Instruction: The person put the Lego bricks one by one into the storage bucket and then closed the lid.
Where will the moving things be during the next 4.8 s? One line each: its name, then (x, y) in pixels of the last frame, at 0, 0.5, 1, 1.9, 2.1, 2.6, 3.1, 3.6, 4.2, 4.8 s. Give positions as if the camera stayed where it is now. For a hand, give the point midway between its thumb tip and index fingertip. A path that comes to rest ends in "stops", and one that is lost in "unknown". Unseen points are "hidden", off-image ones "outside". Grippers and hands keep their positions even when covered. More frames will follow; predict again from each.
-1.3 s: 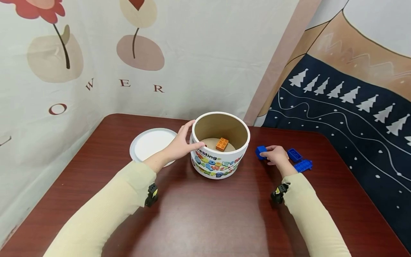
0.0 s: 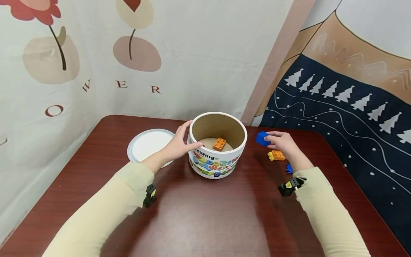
blue square brick: (263, 139) (260, 132) (250, 125) (223, 129) (222, 130) (216, 150) stops
right hand: (261, 135) (258, 127) (248, 121) (221, 125) (221, 126) (236, 123) (272, 131) (295, 149) (302, 161) (297, 165)

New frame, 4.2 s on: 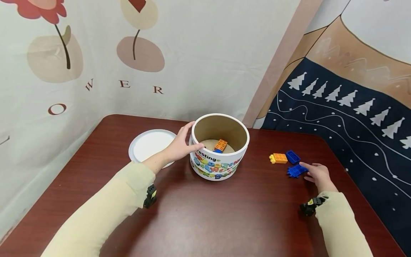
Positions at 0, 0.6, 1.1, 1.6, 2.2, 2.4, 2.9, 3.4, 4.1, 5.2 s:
long blue chassis brick: (297, 171) (295, 169) (295, 172) (295, 172) (291, 168) (290, 164) (283, 153) (276, 142) (261, 131) (214, 146)
right hand: (304, 164) (299, 168) (301, 170) (298, 167) (294, 162) (291, 157) (284, 148) (279, 137) (264, 124) (253, 117)

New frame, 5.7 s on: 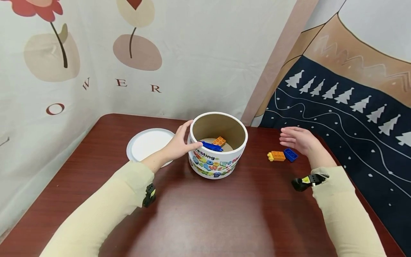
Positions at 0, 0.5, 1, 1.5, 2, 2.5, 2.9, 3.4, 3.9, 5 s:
blue rectangular brick: (290, 155) (290, 155) (290, 155) (289, 153) (290, 152) (291, 146) (285, 137) (272, 127) (255, 122) (226, 123)
right hand: (276, 128) (292, 144) (294, 153) (287, 157) (288, 153) (289, 146) (282, 137) (269, 128) (251, 122) (224, 123)

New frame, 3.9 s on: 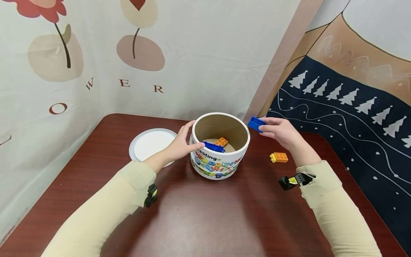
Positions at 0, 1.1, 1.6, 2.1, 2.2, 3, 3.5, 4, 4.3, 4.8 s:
blue rectangular brick: (257, 125) (228, 126) hidden hidden hidden hidden hidden hidden hidden hidden
orange brick: (281, 157) (281, 157) (281, 157) (281, 157) (281, 157) (279, 158) (281, 159) (281, 153) (281, 149) (278, 141)
right hand: (253, 123) (226, 124) (248, 119) (276, 136) (279, 140) (276, 157) (278, 159) (279, 153) (278, 148) (274, 140)

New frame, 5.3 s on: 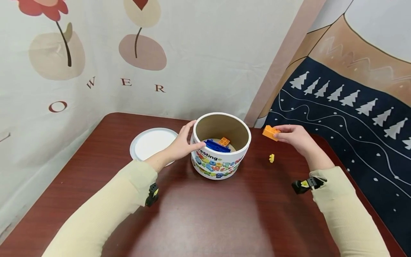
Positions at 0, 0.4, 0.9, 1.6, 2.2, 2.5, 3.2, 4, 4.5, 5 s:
orange brick: (271, 133) (264, 128) (247, 126) (227, 134) (218, 150) stops
small yellow brick: (272, 158) (272, 158) (272, 158) (272, 158) (272, 158) (272, 158) (272, 158) (272, 154) (275, 147) (271, 136)
right hand: (268, 132) (261, 126) (245, 125) (233, 124) (258, 127) (267, 142) (265, 158) (266, 155) (269, 147) (264, 136)

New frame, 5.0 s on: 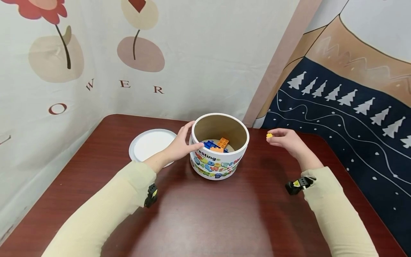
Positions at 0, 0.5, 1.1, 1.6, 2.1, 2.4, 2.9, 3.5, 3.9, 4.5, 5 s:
small yellow brick: (269, 136) (257, 126) (241, 126) hidden hidden hidden hidden hidden hidden hidden hidden
white round lid: (153, 148) (153, 148) (153, 148) (153, 148) (153, 148) (153, 148) (153, 148) (153, 149) (146, 153) (137, 145) (138, 131)
right hand: (263, 136) (250, 128) (235, 127) (232, 123) (199, 105) (169, 106) (159, 130) (167, 143) (166, 151) (159, 144) (163, 130)

